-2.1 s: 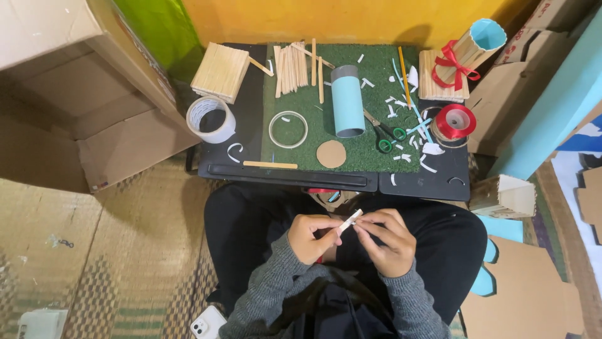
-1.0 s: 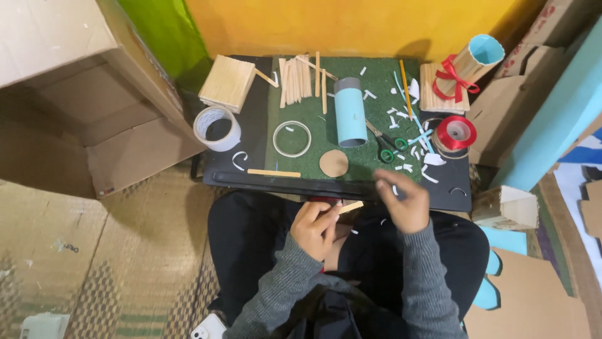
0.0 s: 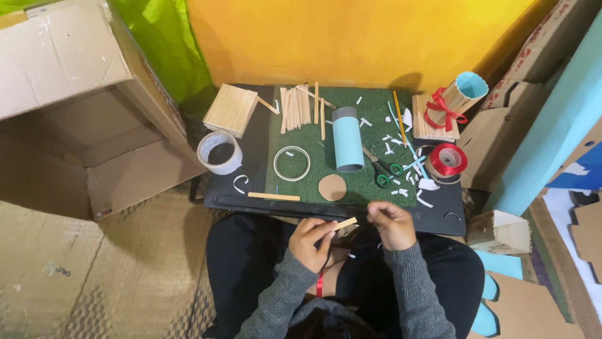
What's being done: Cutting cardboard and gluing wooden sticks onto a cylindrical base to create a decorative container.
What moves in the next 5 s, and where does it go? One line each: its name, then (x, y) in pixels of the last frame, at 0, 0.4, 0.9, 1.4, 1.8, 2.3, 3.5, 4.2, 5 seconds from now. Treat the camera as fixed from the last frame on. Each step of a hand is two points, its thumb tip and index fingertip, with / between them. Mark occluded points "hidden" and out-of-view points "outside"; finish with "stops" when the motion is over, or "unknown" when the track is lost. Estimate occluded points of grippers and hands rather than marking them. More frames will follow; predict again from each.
wooden craft stick: (341, 225) (332, 207) (345, 167) (354, 141) (348, 150) stops
left hand: (333, 232)/(337, 225) (338, 210)/(332, 203) (350, 170)/(344, 163) (342, 147)/(329, 133) (348, 187)/(329, 127) (343, 180)/(333, 132) (334, 174)/(334, 135) stops
right hand: (372, 208)/(372, 207) (390, 184)/(403, 191) (360, 153)/(358, 151) (360, 129)/(358, 126) (353, 140)/(351, 138) stops

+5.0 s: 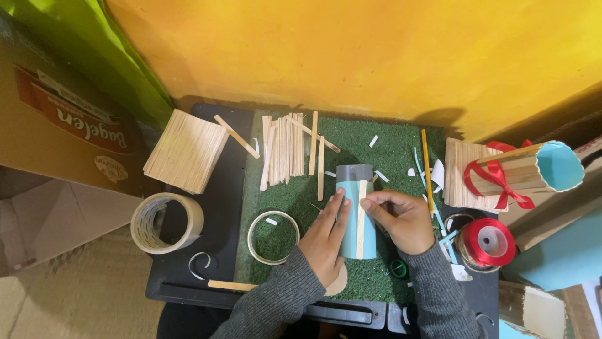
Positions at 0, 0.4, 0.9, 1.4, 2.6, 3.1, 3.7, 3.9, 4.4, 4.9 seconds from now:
wooden craft stick: (361, 219) (361, 219) (360, 219) (359, 218) (355, 223) (351, 223) (354, 219) (353, 218) (347, 216) (353, 216)
left hand: (342, 247)/(348, 199) (340, 249)/(348, 199) (341, 248)/(347, 198) (335, 249)/(358, 202) (335, 251)/(355, 208) (354, 267)/(364, 232) (356, 259)/(360, 243) (356, 259)/(358, 248) (348, 254)/(352, 243) (308, 220)/(299, 203)
right hand: (368, 206)/(367, 200) (365, 206)/(366, 203) (365, 207)/(365, 206) (363, 208)/(364, 206) (361, 190)/(372, 196) (356, 193)/(367, 200) (358, 192)/(368, 200) (356, 209)/(366, 203) (348, 208)/(364, 208) (359, 204)/(363, 205)

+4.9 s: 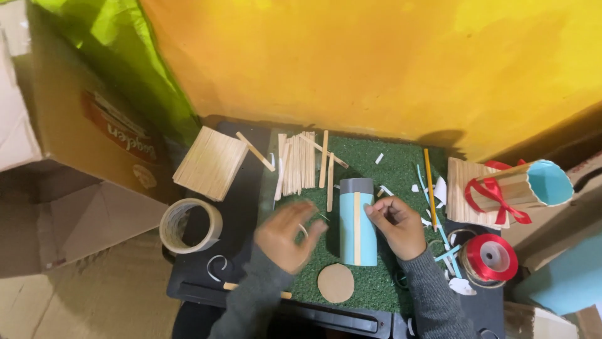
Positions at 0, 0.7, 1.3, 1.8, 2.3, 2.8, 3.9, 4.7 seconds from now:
wooden craft stick: (279, 177) (287, 168) (347, 197) (382, 211) (379, 212) (428, 186) (412, 179) (414, 181)
wooden craft stick: hidden (284, 177) (345, 196) (380, 202) (365, 197) (427, 182) (413, 180) (417, 173)
small bunch of wooden craft sticks: hidden hidden hidden hidden hidden hidden (304, 156) (319, 162)
left hand: (321, 224)/(312, 209) (283, 195)/(281, 191) (334, 233)/(336, 231) (360, 246)/(358, 247) (344, 234)/(345, 233) (304, 204)/(305, 196) (312, 179)/(305, 175) (312, 183)/(312, 178)
right hand: (369, 212)/(373, 212) (368, 203)/(375, 203) (373, 207)/(376, 207) (374, 217)/(373, 207) (374, 215)/(374, 202) (426, 180)/(427, 182) (392, 190)/(402, 178) (396, 189)/(402, 180)

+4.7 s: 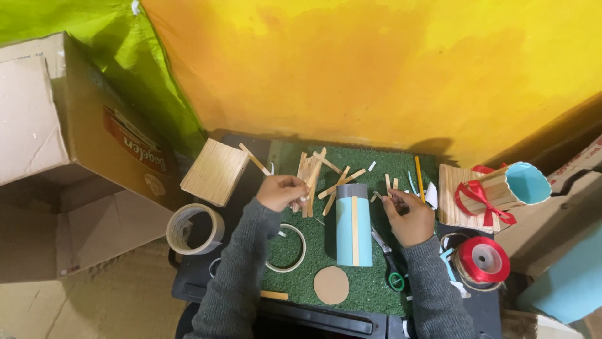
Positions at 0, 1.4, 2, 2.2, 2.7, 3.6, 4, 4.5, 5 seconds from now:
wooden craft stick: (309, 179) (356, 188) (371, 203) (376, 204) (394, 207) (383, 185) stops
wooden craft stick: (312, 179) (365, 211) (362, 214) (349, 203) (347, 200) (363, 230) stops
small bunch of wooden craft sticks: (311, 177) (364, 212) (361, 214) (349, 202) stops
left hand: (304, 196)/(305, 192) (346, 238)/(345, 230) (345, 239)/(347, 236) (337, 226)/(337, 225) stops
right hand: (386, 202)/(391, 194) (374, 225)/(372, 209) (363, 234)/(365, 214) (372, 229)/(373, 212) (389, 223)/(398, 214) (364, 233)/(368, 219) (361, 235)/(365, 214) (360, 238)/(366, 216) (362, 239)/(366, 219)

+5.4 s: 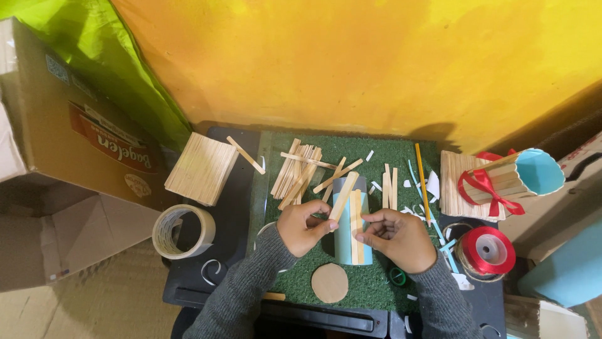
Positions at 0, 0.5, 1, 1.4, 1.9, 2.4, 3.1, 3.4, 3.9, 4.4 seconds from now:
small bunch of wooden craft sticks: (342, 200) (343, 200) (342, 200) (343, 201) (343, 201) (344, 200) (317, 187) (314, 199) stops
thin white tape roll: (277, 248) (277, 248) (277, 248) (277, 248) (277, 248) (277, 248) (277, 248) (277, 248) (280, 247) (300, 275)
left hand: (331, 224)/(330, 218) (330, 224)/(330, 218) (330, 225)/(329, 218) (330, 226)/(330, 218) (330, 225)/(329, 218) (328, 225)/(329, 217) (312, 212)/(308, 208) (309, 213)/(304, 212) (282, 216)/(277, 217) (296, 272)/(294, 267)
right hand: (360, 239)/(363, 221) (356, 238)/(365, 190) (355, 238)/(358, 190) (356, 235)/(359, 191) (355, 223)/(360, 187) (355, 224)/(359, 188) (385, 197)/(382, 186) (381, 197)/(379, 186) (387, 209)/(388, 197) (341, 288)/(340, 272)

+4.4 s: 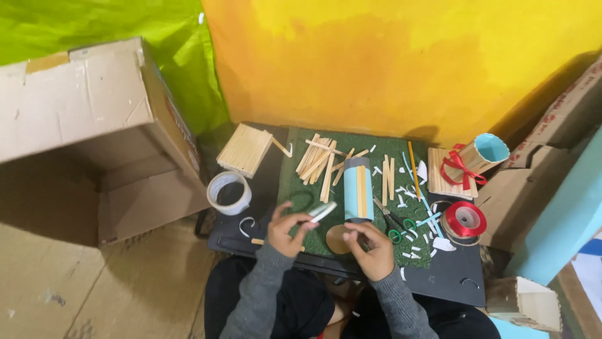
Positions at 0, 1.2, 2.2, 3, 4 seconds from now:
wooden craft stick: (364, 192) (364, 192) (364, 192) (358, 198) (353, 198)
thin white tape roll: (318, 215) (336, 160) (329, 178) (317, 166) (334, 187)
left hand: (312, 224)/(312, 219) (326, 167)/(323, 149) (325, 189)/(327, 188) (324, 175)/(325, 177) (342, 205)/(342, 198)
right hand: (346, 237)/(345, 225) (345, 190)/(346, 168) (353, 189)/(356, 171) (362, 191)/(364, 179) (358, 202)/(355, 181)

